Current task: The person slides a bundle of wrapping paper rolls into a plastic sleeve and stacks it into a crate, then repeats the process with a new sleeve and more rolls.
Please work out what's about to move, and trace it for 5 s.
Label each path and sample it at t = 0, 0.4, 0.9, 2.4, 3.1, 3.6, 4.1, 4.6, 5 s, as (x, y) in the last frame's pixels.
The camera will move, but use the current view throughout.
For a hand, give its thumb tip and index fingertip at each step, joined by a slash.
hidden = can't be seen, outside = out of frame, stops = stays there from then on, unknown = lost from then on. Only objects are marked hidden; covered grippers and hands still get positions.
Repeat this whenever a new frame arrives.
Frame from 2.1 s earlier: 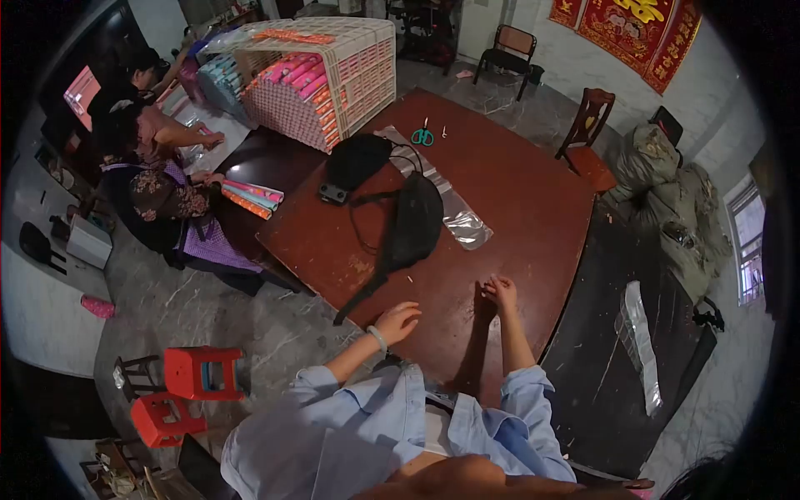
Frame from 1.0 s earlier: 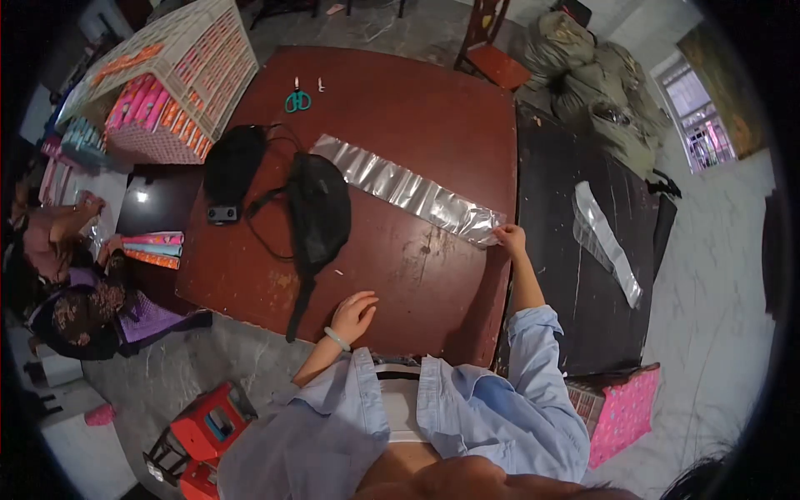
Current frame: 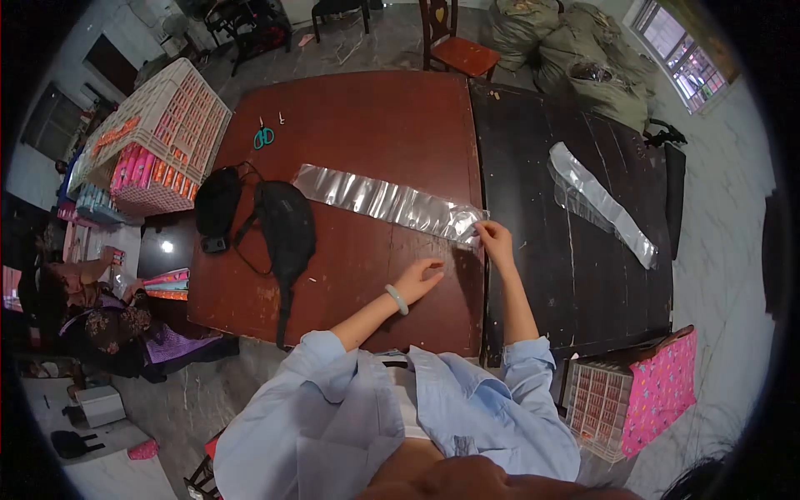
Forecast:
clear plastic sleeve: (392, 204) (384, 235) (359, 241) (358, 241) (361, 229) (364, 233) (365, 242) (365, 251) (377, 243)
left hand: (441, 278)/(442, 262) (443, 290)/(442, 276) (424, 308)/(425, 303) (421, 296)/(419, 286) (406, 289)/(399, 291) (393, 299)/(389, 299) (388, 301)/(383, 303) (412, 312)/(402, 305) (381, 333)/(376, 328)
right hand: (477, 226)/(476, 230) (447, 280)/(443, 282) (429, 306)/(435, 290) (430, 295)/(432, 275) (422, 298)/(424, 277) (419, 290)/(426, 290) (415, 288)/(421, 288) (431, 294)/(431, 285) (465, 293)/(470, 282)

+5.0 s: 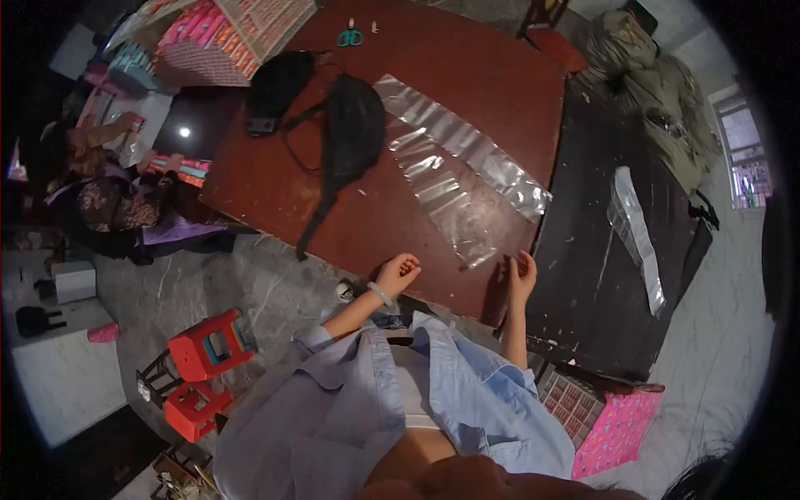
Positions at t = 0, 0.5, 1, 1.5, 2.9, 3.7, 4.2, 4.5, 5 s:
black waist bag: (354, 129) (354, 129) (354, 131) (371, 134) (377, 132) stops
left hand: (418, 271)/(416, 265) (280, 292)/(279, 288) (240, 285)/(241, 282) (209, 229)/(211, 228) (192, 159)/(197, 162) (154, 87)/(159, 88) (138, 80)/(141, 82) (134, 77)/(135, 78) (134, 65)/(136, 69)
right hand: (510, 261)/(518, 253) (383, 238)/(386, 231) (306, 245)/(293, 231) (302, 182)/(309, 182) (238, 184)/(242, 181) (214, 160)/(212, 156) (215, 139)/(212, 133) (217, 142)/(217, 138) (219, 146)/(220, 142)

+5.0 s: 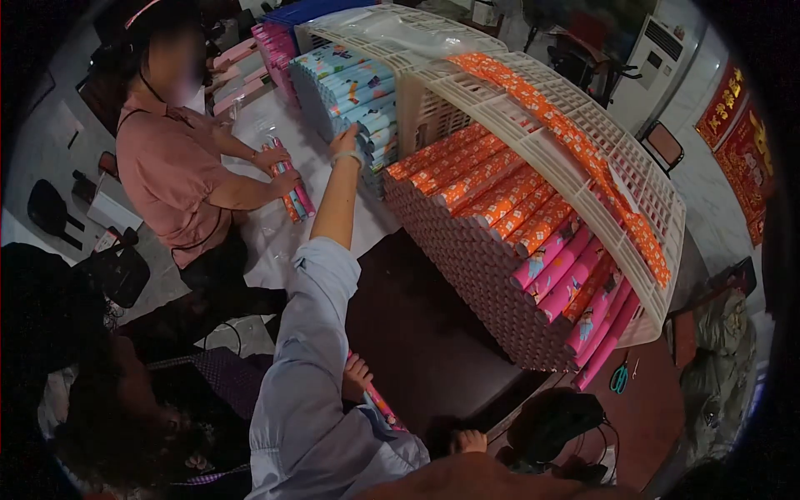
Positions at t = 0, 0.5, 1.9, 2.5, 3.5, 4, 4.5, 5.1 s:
light blue wrapping paper roll: hidden hidden (307, 189) (310, 223) (484, 463) (496, 475) (500, 490) (483, 458)
left hand: (357, 122)/(353, 129) (363, 108)/(361, 125) (273, 243)/(273, 246) (307, 307)/(312, 314) (506, 464)/(498, 448) (519, 467)/(518, 460) (525, 477)/(512, 480) (501, 431)/(499, 434)
right hand: (454, 440)/(457, 434) (452, 442)/(458, 438) (313, 206)/(303, 210) (302, 203)/(304, 203) (484, 495)/(498, 493) outside/(500, 495) outside/(504, 493) (473, 491)/(481, 488)

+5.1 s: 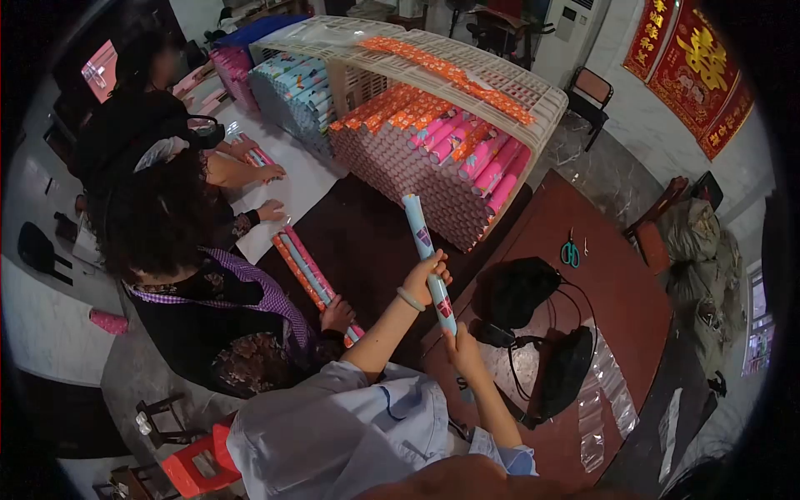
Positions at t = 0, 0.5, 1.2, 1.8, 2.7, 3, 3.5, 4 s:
light blue wrapping paper roll: (438, 287) (469, 331) (463, 330) (437, 285) (356, 203) (355, 203) (357, 180) (353, 214)
orange wrapping paper roll: hidden (398, 105) (392, 106) (384, 127) (370, 151) (365, 168) (358, 191) (364, 213)
left hand: (438, 249)/(440, 257) (386, 125)/(382, 115) (372, 128)/(378, 115) (345, 163)/(352, 144) (330, 209)/(329, 191) (332, 240)/(327, 221) (337, 275)/(328, 257) (336, 313)/(334, 293)
right hand: (444, 331)/(454, 334) (470, 369)/(475, 375) (465, 369)/(471, 374) (442, 324)/(450, 330) (351, 206)/(354, 221) (350, 211)/(349, 220) (361, 202)/(342, 211) (351, 226)/(348, 236)

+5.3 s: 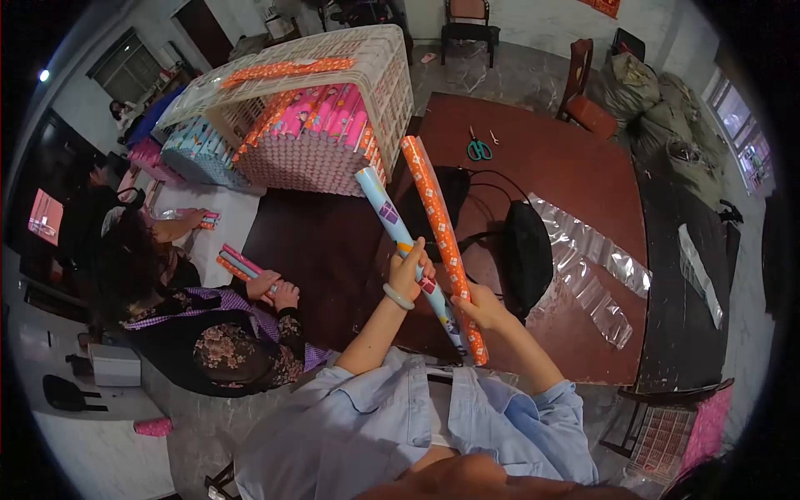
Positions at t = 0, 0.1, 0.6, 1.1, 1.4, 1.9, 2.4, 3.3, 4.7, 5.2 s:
light blue wrapping paper roll: (410, 256) (418, 270) (414, 283) (404, 277) (399, 280) (391, 286) (385, 276) (384, 271) (380, 270) (368, 260)
orange wrapping paper roll: (446, 247) (451, 249) (437, 268) (423, 273) (437, 264) (417, 275) (404, 271) (404, 270) (394, 264) (379, 248)
left hand: (419, 239)/(418, 252) (414, 237)/(420, 244) (401, 246)/(417, 246) (398, 246)/(408, 240) (387, 249)/(397, 243) (377, 251)/(383, 253) (370, 247)/(375, 241) (380, 245)/(393, 239) (381, 247)/(383, 232) (388, 254)/(384, 239)
right hand: (455, 299)/(458, 292) (461, 299)/(466, 293) (449, 316)/(448, 316) (440, 313)/(434, 315) (450, 304)/(447, 307) (433, 317)/(424, 315) (425, 319)/(418, 320) (422, 318)/(420, 324) (404, 306)/(414, 282) (397, 296)/(409, 265)

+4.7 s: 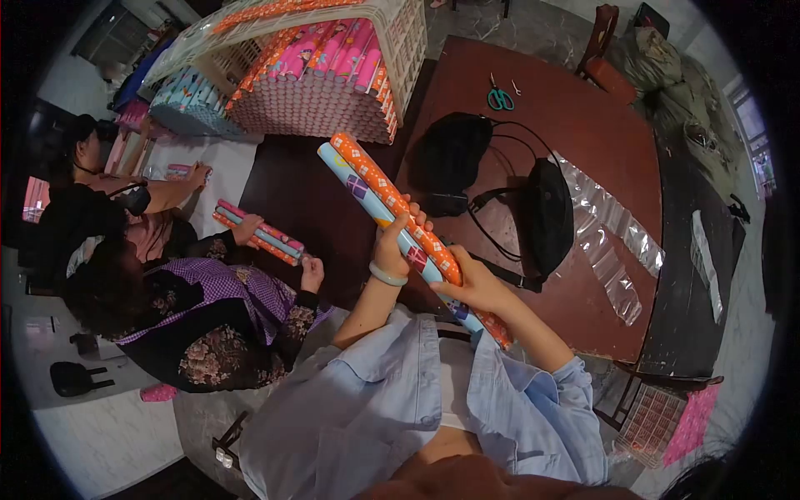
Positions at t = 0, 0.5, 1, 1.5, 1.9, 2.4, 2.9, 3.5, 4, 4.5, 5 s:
light blue wrapping paper roll: (405, 244) (390, 229) (395, 222) (445, 232) (448, 233) (443, 229) (382, 148) (309, 132) (319, 131) (324, 140) (336, 145)
orange wrapping paper roll: (422, 237) (402, 215) (407, 212) (458, 225) (459, 226) (456, 223) (388, 134) (317, 120) (327, 123) (332, 133) (342, 135)
pink wrapping paper roll: hidden hidden (329, 47) (329, 47) (326, 51) (318, 64) (304, 92) (298, 117) (307, 114) (312, 122) (323, 132)
left hand: (407, 217)/(409, 197) (415, 225)/(409, 205) (417, 224)/(414, 203) (314, 103)/(309, 96) (323, 75)/(318, 64) (313, 86)/(311, 73) (300, 152)/(296, 136) (312, 205)/(301, 188) (331, 215)/(323, 198) (344, 231)/(336, 212) (357, 221)/(346, 203)
right hand: (434, 288)/(443, 257) (422, 271)/(437, 236) (424, 263)/(438, 240) (456, 272)/(474, 253) (455, 278)/(474, 261) (453, 272)/(470, 250) (375, 177)/(386, 151) (297, 144)/(310, 123) (305, 144)/(318, 124) (315, 156)/(324, 134) (330, 166)/(337, 145)

